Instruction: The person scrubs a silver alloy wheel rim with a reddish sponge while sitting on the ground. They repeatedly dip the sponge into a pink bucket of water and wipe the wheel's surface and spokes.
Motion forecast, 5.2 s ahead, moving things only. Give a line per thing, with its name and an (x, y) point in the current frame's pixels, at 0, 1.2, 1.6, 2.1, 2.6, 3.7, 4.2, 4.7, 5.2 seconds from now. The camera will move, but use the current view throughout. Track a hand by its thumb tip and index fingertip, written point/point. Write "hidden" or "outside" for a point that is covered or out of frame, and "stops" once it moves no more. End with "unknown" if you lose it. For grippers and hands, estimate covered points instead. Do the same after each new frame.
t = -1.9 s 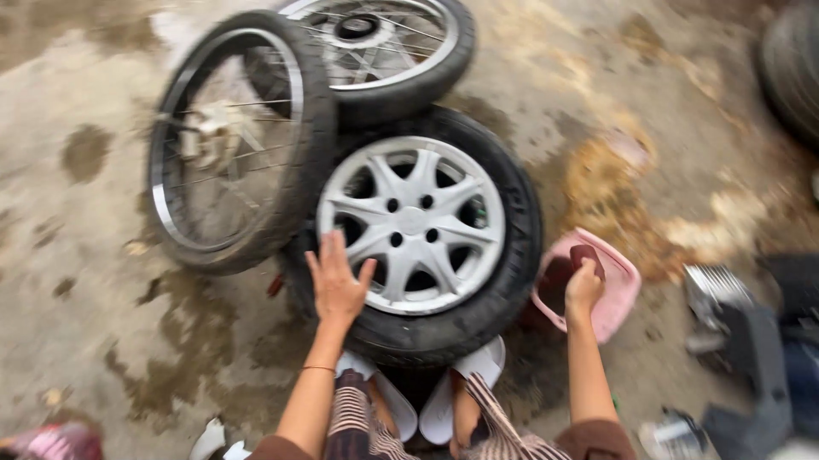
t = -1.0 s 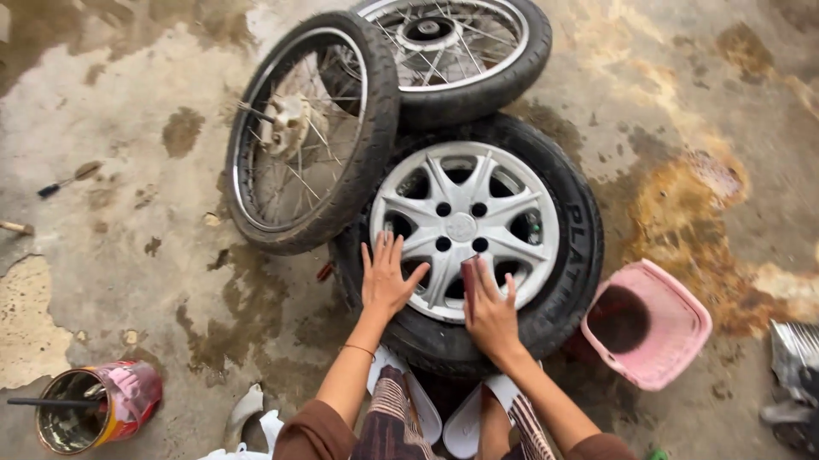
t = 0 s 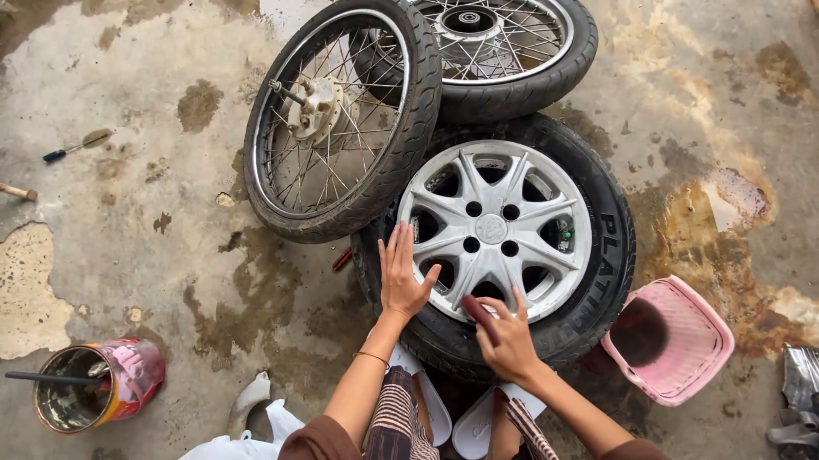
reddish sponge: (479, 314) (487, 223) (473, 236) (484, 237) (480, 208) (499, 219) (478, 253) (477, 264) (489, 231)
right hand: (479, 323)/(474, 316) (493, 235)/(481, 221) (476, 249)/(462, 237) (478, 254)/(472, 224) (476, 225)/(472, 196) (498, 232)/(497, 214) (478, 269)/(464, 244) (476, 281)/(465, 256) (483, 247)/(477, 225)

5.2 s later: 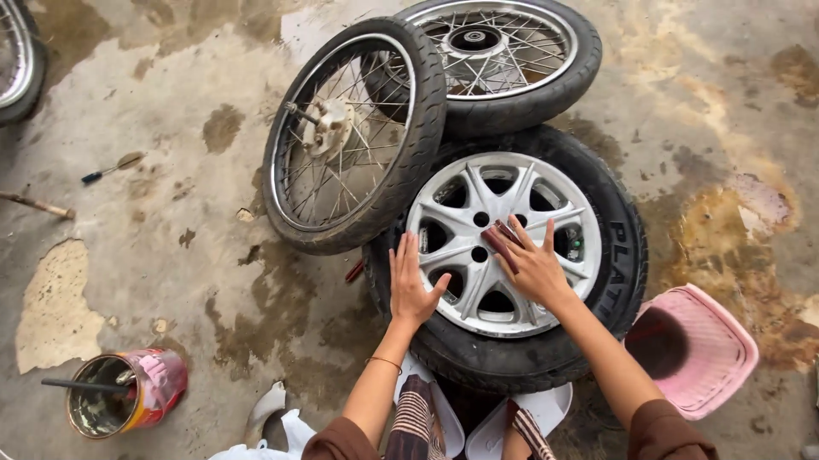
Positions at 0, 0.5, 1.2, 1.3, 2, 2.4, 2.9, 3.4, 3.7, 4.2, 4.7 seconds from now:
reddish sponge: (499, 240) (524, 227) (528, 254) (514, 260) (655, 351) (650, 344) (588, 265) (508, 192) (495, 226) (484, 185) (521, 173)
right hand: (493, 255)/(486, 234) (517, 230)/(527, 234) (518, 266)/(518, 247) (507, 274)/(505, 252) (654, 347)/(645, 357) (651, 341)/(641, 353) (577, 274)/(583, 261) (479, 205)/(504, 176) (473, 242)/(488, 212) (472, 193)/(475, 171) (492, 183)/(524, 156)

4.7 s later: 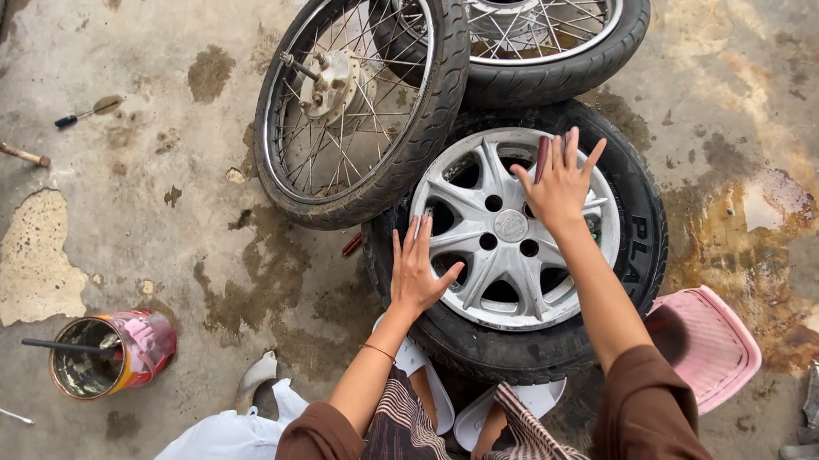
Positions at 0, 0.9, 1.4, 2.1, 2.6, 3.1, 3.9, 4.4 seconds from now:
reddish sponge: (544, 156) (512, 206) (503, 169) (546, 213) (550, 184) (549, 168) (550, 207) (532, 205)
right hand: (510, 165)/(549, 136) (493, 212)/(509, 188) (494, 172)/(498, 159) (518, 217)/(549, 188) (529, 184)/(553, 172) (523, 172)/(554, 155) (545, 212)/(551, 209) (521, 209)/(530, 218)

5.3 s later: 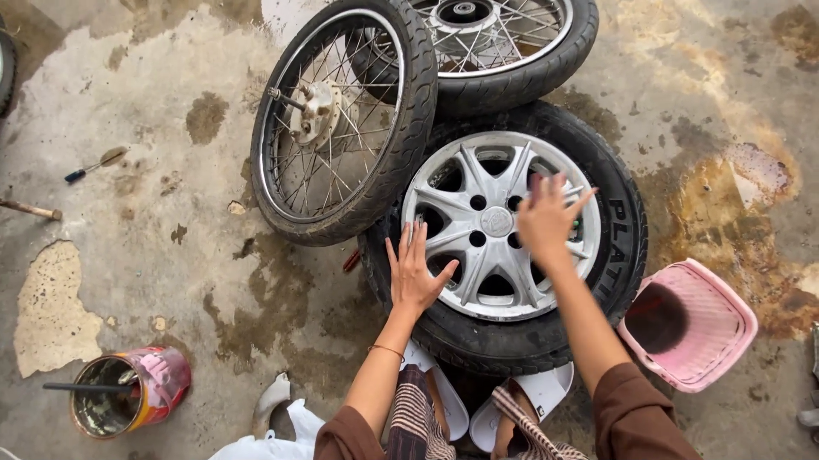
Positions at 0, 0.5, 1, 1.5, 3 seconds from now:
reddish sponge: (535, 189) (531, 155) (528, 168) (497, 215) (465, 230)
right hand: (529, 200)/(540, 182) (522, 169)/(532, 143) (519, 175)/(525, 164) (501, 229)/(495, 212) (466, 244)/(463, 231)

